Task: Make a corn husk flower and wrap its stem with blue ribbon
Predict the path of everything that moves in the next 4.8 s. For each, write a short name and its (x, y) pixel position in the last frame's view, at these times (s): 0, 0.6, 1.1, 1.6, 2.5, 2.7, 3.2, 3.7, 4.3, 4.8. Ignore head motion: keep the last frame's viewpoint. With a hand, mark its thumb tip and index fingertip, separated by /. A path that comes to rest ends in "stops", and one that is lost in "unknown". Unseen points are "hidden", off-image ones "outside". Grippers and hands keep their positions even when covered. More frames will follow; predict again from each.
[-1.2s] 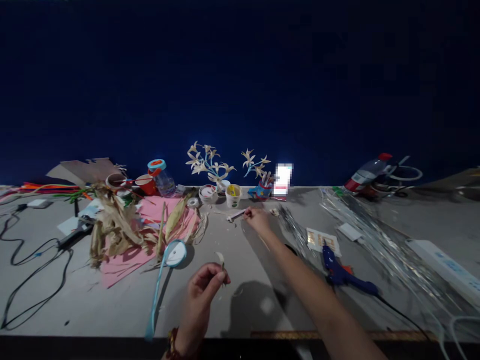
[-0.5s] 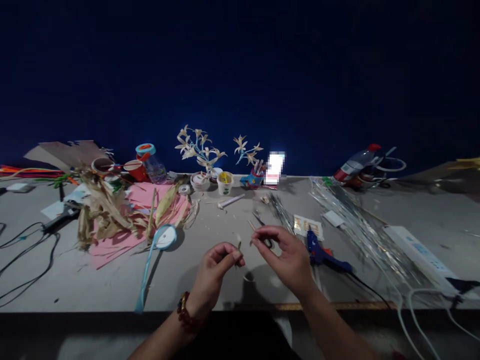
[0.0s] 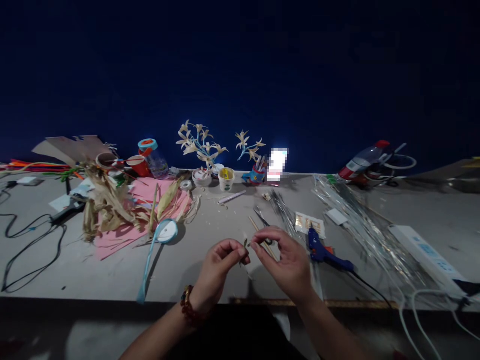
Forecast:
corn husk flower: (245, 250) (246, 249) (246, 250) (245, 250) (244, 250) (242, 252) (231, 246) (238, 250) (247, 252) (240, 246)
corn husk petal: (250, 244) (249, 248) (249, 251) (249, 251) (246, 259) (248, 262) (229, 254) (235, 258) (242, 257) (234, 252)
left hand: (246, 248)/(244, 255) (246, 248)/(244, 254) (247, 250)/(244, 256) (246, 251)/(244, 258) (243, 254)/(242, 259) (242, 256)/(241, 260) (235, 251)/(235, 256) (240, 257)/(241, 256) (246, 257)/(247, 261) (239, 253)/(241, 257)
right hand: (255, 243)/(256, 240) (254, 241)/(252, 239) (254, 242)/(251, 241) (252, 246)/(253, 233) (260, 253)/(259, 242) (258, 257)/(255, 255) (252, 254)/(251, 256) (240, 257)/(242, 258) (245, 254)/(253, 259) (240, 255)/(243, 257)

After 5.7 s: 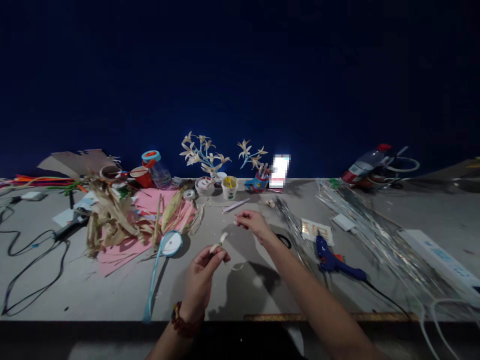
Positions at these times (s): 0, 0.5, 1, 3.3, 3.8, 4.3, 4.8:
corn husk flower: (221, 244) (241, 252) (254, 258) (254, 260) stops
corn husk petal: (214, 248) (233, 256) (246, 261) (246, 259) (247, 262) stops
corn husk petal: (235, 222) (258, 251) (263, 261) hidden hidden hidden hidden
blue hot glue gun: (330, 261) (330, 261) (330, 261) (316, 303) (314, 305) stops
left hand: (223, 252)/(222, 255) (245, 260)/(245, 259) (257, 264)/(259, 262) (258, 268)/(256, 272) (258, 270)/(257, 273) stops
right hand: (233, 215)/(234, 220) (258, 248)/(259, 250) (267, 261)/(262, 260) (305, 311)/(297, 296) (305, 314)/(300, 306) stops

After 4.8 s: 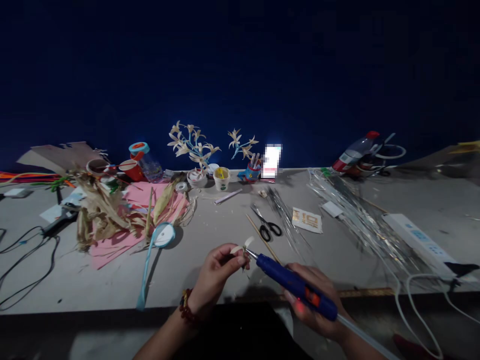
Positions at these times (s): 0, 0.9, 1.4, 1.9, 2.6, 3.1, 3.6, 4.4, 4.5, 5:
blue hot glue gun: (297, 286) (295, 287) (333, 245) (321, 243) stops
right hand: (288, 294)/(287, 288) (289, 295)/(290, 295) (317, 252)/(315, 245) (329, 247)/(326, 236) (254, 255)/(252, 256) (265, 248)/(259, 247) (263, 260)/(254, 248) (258, 256)/(257, 259) (257, 254)/(255, 257) (255, 251)/(252, 254)

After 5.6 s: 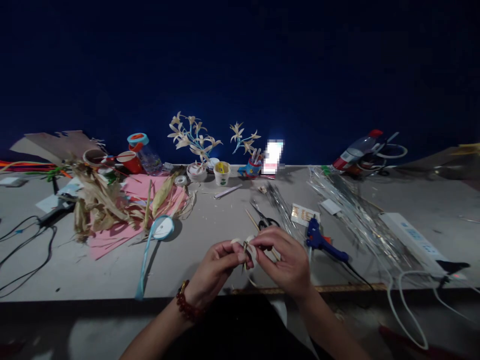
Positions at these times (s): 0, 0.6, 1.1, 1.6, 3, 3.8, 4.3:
corn husk flower: (245, 245) (244, 243) (248, 252) (248, 254) (235, 239) (211, 238) (208, 233)
corn husk petal: (236, 241) (235, 242) (239, 254) (239, 257) (226, 239) (203, 238) (200, 233)
corn husk petal: (253, 253) (253, 249) (257, 258) (257, 261) (244, 236) (219, 235) (216, 230)
left hand: (248, 255)/(245, 260) (248, 252)/(245, 255) (249, 258)/(249, 261) (251, 261)/(248, 267) (236, 246)/(235, 250) (213, 246)/(213, 251) (209, 240)/(209, 245)
right hand: (256, 244)/(251, 248) (257, 246)/(257, 246) (252, 251)/(255, 257) (249, 254)/(255, 261) (238, 252)/(237, 250) (214, 200)/(215, 195) (216, 205)/(220, 209)

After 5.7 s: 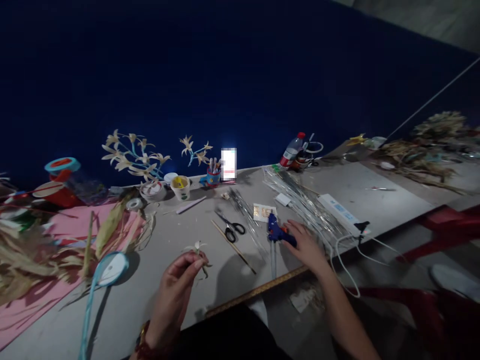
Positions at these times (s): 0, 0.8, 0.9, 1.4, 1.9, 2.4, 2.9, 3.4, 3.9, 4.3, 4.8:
blue hot glue gun: (277, 232) (281, 223) (281, 224) (279, 228) (299, 211) (256, 277) (240, 282) (238, 282) (238, 283) stops
right hand: (286, 238)/(283, 225) (286, 230)/(282, 221) (286, 231)/(282, 221) (286, 236)/(282, 228) (297, 215)/(291, 211) (244, 283)/(244, 266) (232, 286)/(231, 280) stops

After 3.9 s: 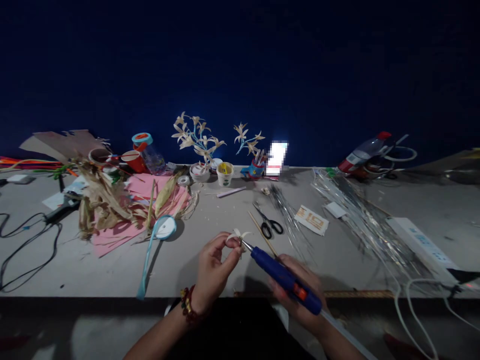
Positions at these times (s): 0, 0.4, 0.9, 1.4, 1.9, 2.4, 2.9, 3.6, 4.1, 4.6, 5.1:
corn husk flower: (239, 238) (238, 237) (238, 237) (229, 235) (232, 235) (237, 238) (232, 238) (235, 241) (234, 239) (242, 243) (243, 244)
blue hot glue gun: (286, 279) (284, 280) (283, 281) (298, 266) (321, 241) stops
left hand: (241, 246)/(239, 253) (241, 245)/(240, 252) (240, 245)/(239, 252) (233, 243)/(230, 246) (234, 243)/(229, 247) (240, 243)/(237, 246) (236, 247)/(233, 250) (239, 248)/(237, 252) (239, 245)/(237, 251) (245, 249)/(242, 256) (246, 250)/(242, 257)
right hand: (274, 280)/(274, 273) (272, 281)/(273, 274) (272, 280)/(274, 276) (293, 268)/(293, 257) (326, 251)/(326, 236) (261, 258)/(256, 250) (254, 252)/(247, 254) (253, 247)/(250, 247) (255, 250)/(250, 251) (252, 242)/(249, 243) (253, 243)/(250, 242)

